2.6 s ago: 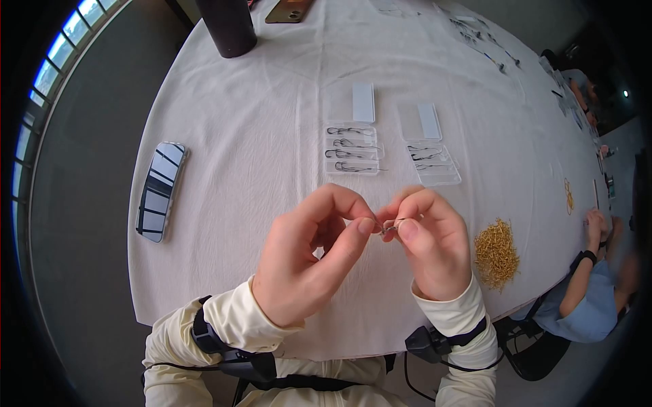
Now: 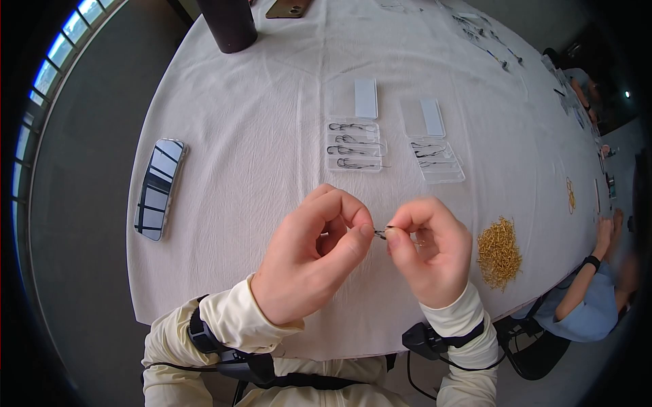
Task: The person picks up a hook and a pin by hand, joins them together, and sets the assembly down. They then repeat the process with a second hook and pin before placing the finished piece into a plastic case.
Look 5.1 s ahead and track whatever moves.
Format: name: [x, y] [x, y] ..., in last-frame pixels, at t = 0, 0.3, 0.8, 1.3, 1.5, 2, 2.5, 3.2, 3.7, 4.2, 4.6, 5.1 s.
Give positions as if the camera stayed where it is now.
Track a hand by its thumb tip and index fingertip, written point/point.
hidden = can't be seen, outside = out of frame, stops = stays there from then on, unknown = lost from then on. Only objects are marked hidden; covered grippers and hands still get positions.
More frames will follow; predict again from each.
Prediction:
dark fishing hook with short cord: [382, 234] [384, 228] [385, 229] [390, 228] [389, 227] [388, 231] [390, 229] [392, 229] [378, 218] [376, 226] [381, 222] [385, 229]
right hand: [386, 233]/[393, 226] [389, 233]/[402, 228] [390, 234]/[398, 234] [395, 237]/[405, 232] [394, 233]/[406, 231] [391, 244]/[403, 239] [393, 236]/[405, 231] [386, 245]/[407, 230] [394, 257]/[389, 224] [385, 261]/[379, 236] [396, 246]/[385, 230] [397, 262]/[386, 237]

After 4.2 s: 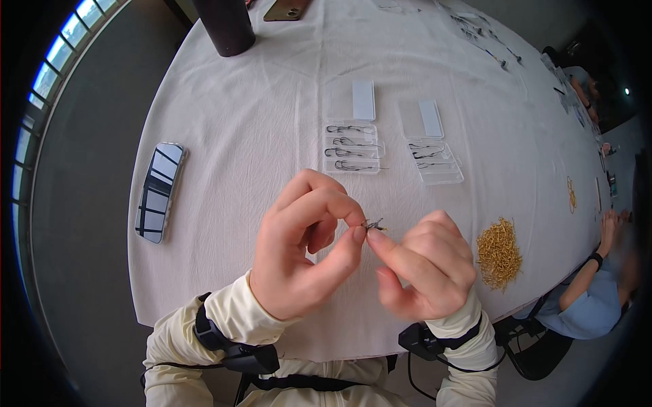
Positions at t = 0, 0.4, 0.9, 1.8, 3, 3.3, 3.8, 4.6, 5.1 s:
dark fishing hook with short cord: [374, 225] [379, 221] [382, 228] [382, 236] [385, 233] [387, 237] [389, 244] [410, 230] [419, 226]
left hand: [355, 237]/[356, 226] [359, 241]/[360, 230] [351, 233]/[359, 231] [365, 242]/[364, 233] [369, 239]/[365, 232] [374, 246]/[371, 242] [378, 242]/[376, 242] [384, 244]/[383, 238] [383, 255]/[395, 227]
right hand: [383, 260]/[376, 235] [395, 245]/[382, 229] [395, 261]/[383, 236] [385, 242]/[397, 230] [409, 237]/[410, 226] [396, 244]/[400, 234] [398, 244]/[411, 245] [422, 226]/[432, 234] [429, 223]/[439, 229]

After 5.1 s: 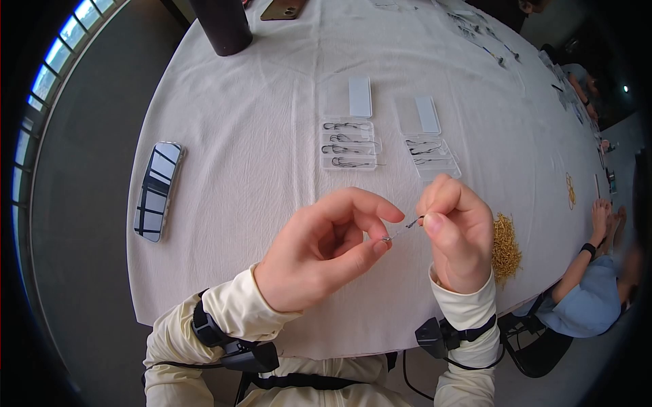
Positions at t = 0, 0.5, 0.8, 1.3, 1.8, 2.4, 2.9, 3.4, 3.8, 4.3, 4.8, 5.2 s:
dark fishing hook with short cord: [415, 221] [418, 222] [419, 217] [402, 218] [407, 213] [398, 214] [381, 213] [375, 216] [370, 219] [364, 222] [372, 211] [374, 215]
small gold pin: [386, 239] [390, 243] [388, 235] [374, 226] [375, 224] [367, 219] [353, 200] [352, 196] [360, 202] [364, 208] [361, 202] [361, 212]
left hand: [379, 251]/[390, 222] [379, 254]/[383, 238] [380, 245]/[376, 233] [369, 233]/[377, 226] [369, 232]/[378, 216] [356, 219]/[372, 217] [340, 207]/[348, 194] [335, 203]/[341, 183] [342, 210]/[347, 185] [347, 214]/[351, 190] [339, 204]/[350, 196] [338, 212]/[368, 209]
right hand: [425, 218]/[436, 224] [428, 217]/[438, 224] [430, 211]/[437, 220] [412, 217]/[420, 221] [417, 209]/[426, 215] [409, 210]/[415, 215] [398, 217]/[398, 217] [385, 226]/[387, 220] [379, 228]/[373, 206] [372, 228]/[377, 217] [377, 227]/[380, 220] [380, 227]/[385, 221]

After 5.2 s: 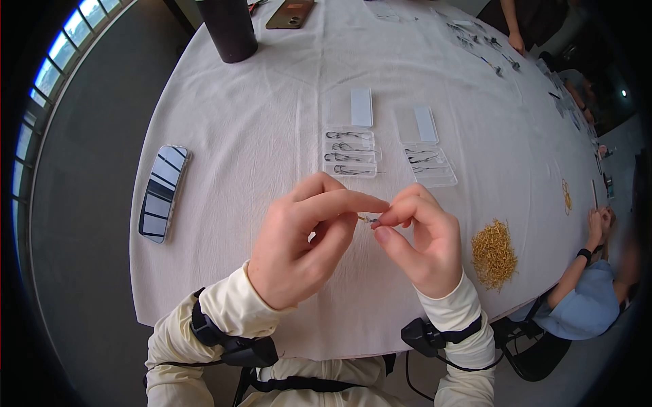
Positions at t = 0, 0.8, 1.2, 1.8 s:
left hand: [341, 217]/[368, 215] [359, 231]/[366, 226] [364, 227]/[362, 221] [371, 222]/[372, 225]
right hand: [379, 232]/[384, 227] [384, 231]/[388, 227] [385, 230]/[389, 225] [391, 226]/[400, 216]

